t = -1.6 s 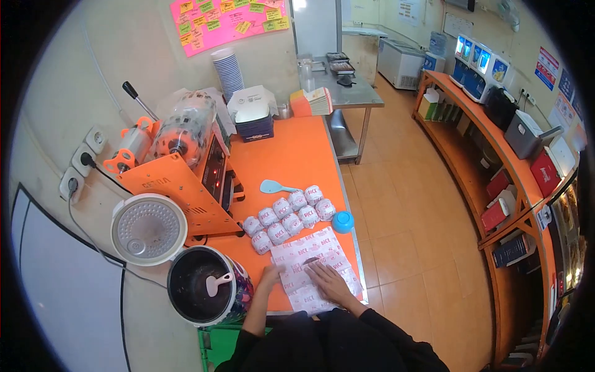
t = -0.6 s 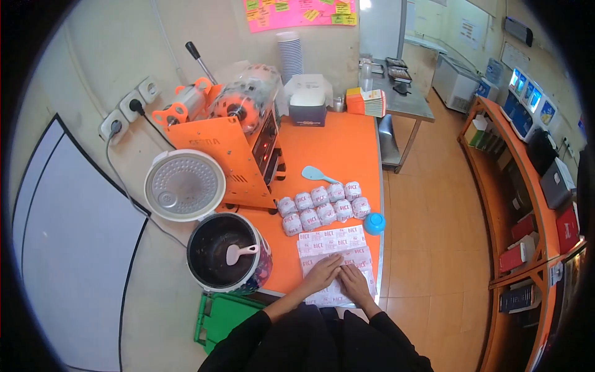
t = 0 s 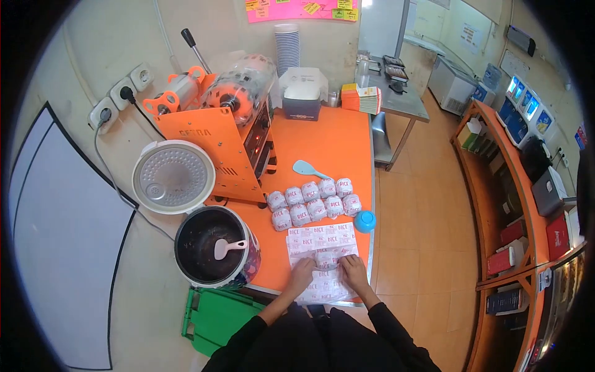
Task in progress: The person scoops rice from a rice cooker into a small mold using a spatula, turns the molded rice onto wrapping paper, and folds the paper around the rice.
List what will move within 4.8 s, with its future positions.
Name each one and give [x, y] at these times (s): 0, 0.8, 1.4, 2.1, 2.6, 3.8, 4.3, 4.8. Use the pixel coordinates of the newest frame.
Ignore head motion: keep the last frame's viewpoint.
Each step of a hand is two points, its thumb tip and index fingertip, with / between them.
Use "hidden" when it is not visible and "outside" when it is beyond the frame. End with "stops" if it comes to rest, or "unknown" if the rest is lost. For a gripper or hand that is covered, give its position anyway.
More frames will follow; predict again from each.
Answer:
rice portion in printed wrapping paper: [327, 260] [325, 260] [323, 261] [297, 269] [279, 268] [271, 270] stops
left hand: [310, 269]/[313, 265] [314, 268]/[313, 261] [319, 258]/[317, 251] [292, 256]/[295, 254] [287, 267]/[279, 260] [312, 303]/[308, 285] [305, 297]/[306, 283] [302, 292]/[303, 285]
right hand: [342, 267]/[342, 261] [338, 262]/[336, 253] [335, 269]/[336, 250] [309, 278]/[305, 264] [384, 235]/[361, 245] [360, 284]/[365, 280] [324, 294]/[322, 279] [326, 291]/[325, 284]

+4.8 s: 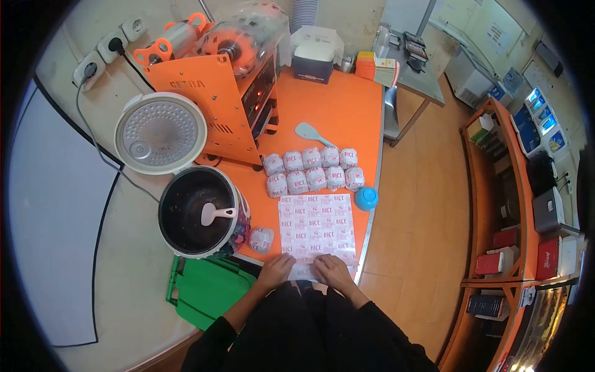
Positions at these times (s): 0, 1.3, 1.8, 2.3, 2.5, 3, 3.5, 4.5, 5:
stack of printed wrapping papers: [317, 234] [311, 243] [325, 248] [324, 258] [323, 254] [322, 247] [325, 240] [331, 240] [331, 240]
small blue rice mold: [366, 198] [366, 198] [366, 198] [366, 198] [366, 198] [366, 198] [368, 196] [341, 230] [341, 230]
pink rice spatula: [214, 214] [214, 214] [214, 214] [214, 214] [214, 214] [214, 214] [214, 214] [212, 213] [282, 201]
left hand: [291, 267]/[293, 260] [275, 251]/[279, 249] [294, 256]/[284, 242] [296, 263]/[290, 254] [296, 261]/[293, 254] [296, 258]/[294, 252] [306, 259]/[304, 251] [214, 198]/[226, 215] [276, 238]/[277, 237]
right hand: [316, 269]/[317, 262] [343, 264]/[340, 258] [354, 256]/[360, 255] [354, 269]/[365, 269] [358, 267]/[370, 266] [359, 244]/[354, 239] [359, 201]/[377, 189] [318, 144]/[323, 143] [330, 166]/[328, 158]

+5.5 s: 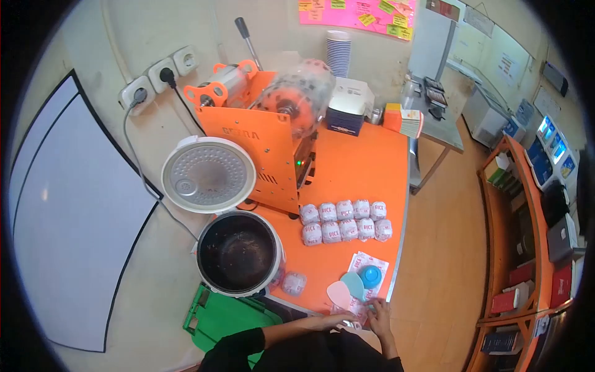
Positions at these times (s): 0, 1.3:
rice portion in printed wrapping paper: [294, 284] [315, 297]
left hand: [352, 323]/[356, 321] [333, 298]/[310, 289]
right hand: [369, 310]/[369, 305] [377, 230]/[389, 230]

